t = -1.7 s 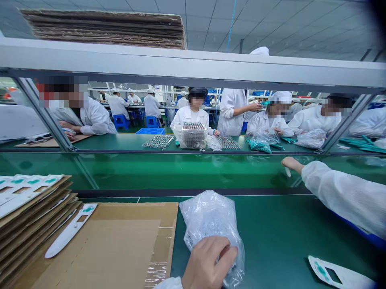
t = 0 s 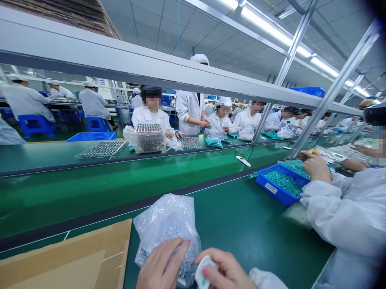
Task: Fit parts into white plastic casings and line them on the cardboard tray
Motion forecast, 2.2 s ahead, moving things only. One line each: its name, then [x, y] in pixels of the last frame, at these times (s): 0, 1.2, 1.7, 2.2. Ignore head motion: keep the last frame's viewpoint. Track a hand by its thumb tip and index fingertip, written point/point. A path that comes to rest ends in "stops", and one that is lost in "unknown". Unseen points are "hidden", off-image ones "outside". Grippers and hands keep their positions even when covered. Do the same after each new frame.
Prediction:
white plastic casing with teal buttons: [204, 274] [171, 276] [173, 281] [177, 273]
left hand: [171, 258]/[187, 245] [173, 245]/[181, 241] [176, 253]/[183, 244] [184, 248]/[191, 247]
right hand: [200, 264]/[191, 266] [182, 248]/[179, 225] [185, 251]/[179, 229] [189, 248]/[179, 237]

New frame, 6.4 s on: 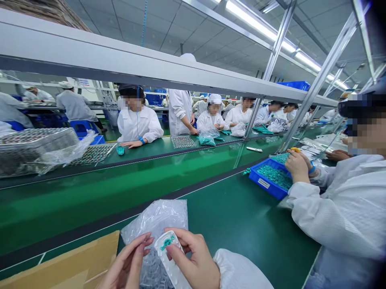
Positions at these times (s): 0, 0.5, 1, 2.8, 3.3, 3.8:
white plastic casing with teal buttons: [174, 263] [166, 284] outside [171, 237] [168, 255] [166, 270]
right hand: [164, 248]/[159, 236] [171, 257]/[165, 240] [173, 261]/[165, 242] [243, 177]/[229, 177] unknown

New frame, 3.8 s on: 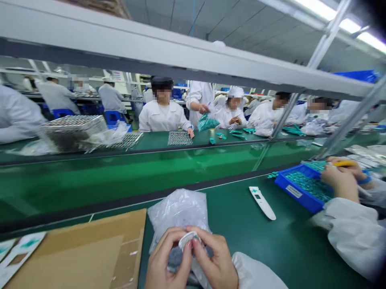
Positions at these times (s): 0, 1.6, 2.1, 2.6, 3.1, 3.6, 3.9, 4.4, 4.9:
white plastic casing with teal buttons: [193, 252] [32, 281] outside [20, 279] stops
white plastic casing with teal buttons: [262, 203] [262, 203] [262, 203] [262, 203] [259, 205] [243, 212] [241, 219] [207, 248] [199, 257]

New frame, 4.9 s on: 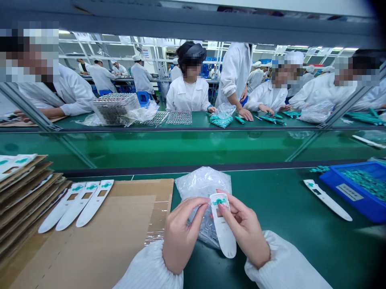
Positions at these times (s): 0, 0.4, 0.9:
white plastic casing with teal buttons: [223, 225] [217, 230] [218, 231]
right hand: [218, 205]/[213, 194] [212, 212]/[205, 197] [209, 212]/[202, 196]

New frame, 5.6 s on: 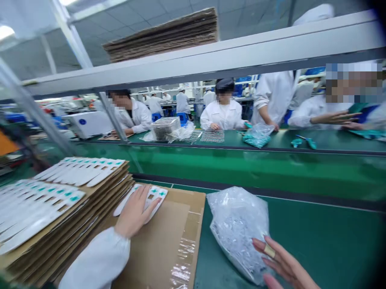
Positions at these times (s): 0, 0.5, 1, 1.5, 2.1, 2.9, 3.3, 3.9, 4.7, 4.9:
white plastic casing with teal buttons: hidden outside [333, 241] [321, 265] [247, 266] [234, 250] [239, 259] [239, 268] [248, 275] [252, 275]
left hand: [160, 200]/[156, 190] [252, 235]/[249, 241] [236, 224]/[238, 225] [229, 220]/[229, 210] [226, 219]/[229, 215] [219, 213]/[223, 205] [225, 220]/[232, 219] [228, 227]/[237, 226] [238, 230]/[243, 235] [228, 223]/[230, 206]

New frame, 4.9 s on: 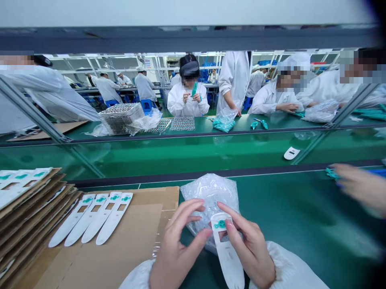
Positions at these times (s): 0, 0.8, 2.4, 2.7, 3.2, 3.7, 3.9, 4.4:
white plastic casing with teal buttons: [228, 253] [239, 233] [131, 212] stops
white plastic casing with teal buttons: hidden [308, 221] [288, 213] [279, 227] [231, 217] [234, 217] [233, 217] [236, 220]
left hand: [202, 220]/[203, 201] [226, 248]/[214, 232] [172, 211]/[175, 202] [222, 222]/[223, 230] [214, 215]/[221, 212] [221, 245]/[226, 243] [230, 280]/[236, 277] outside
right hand: [225, 220]/[214, 203] [236, 197]/[225, 184] [280, 208]/[274, 197] [273, 214]/[262, 204] [226, 200]/[220, 191] [230, 202]/[224, 188] [231, 203]/[223, 187] [233, 204]/[223, 187]

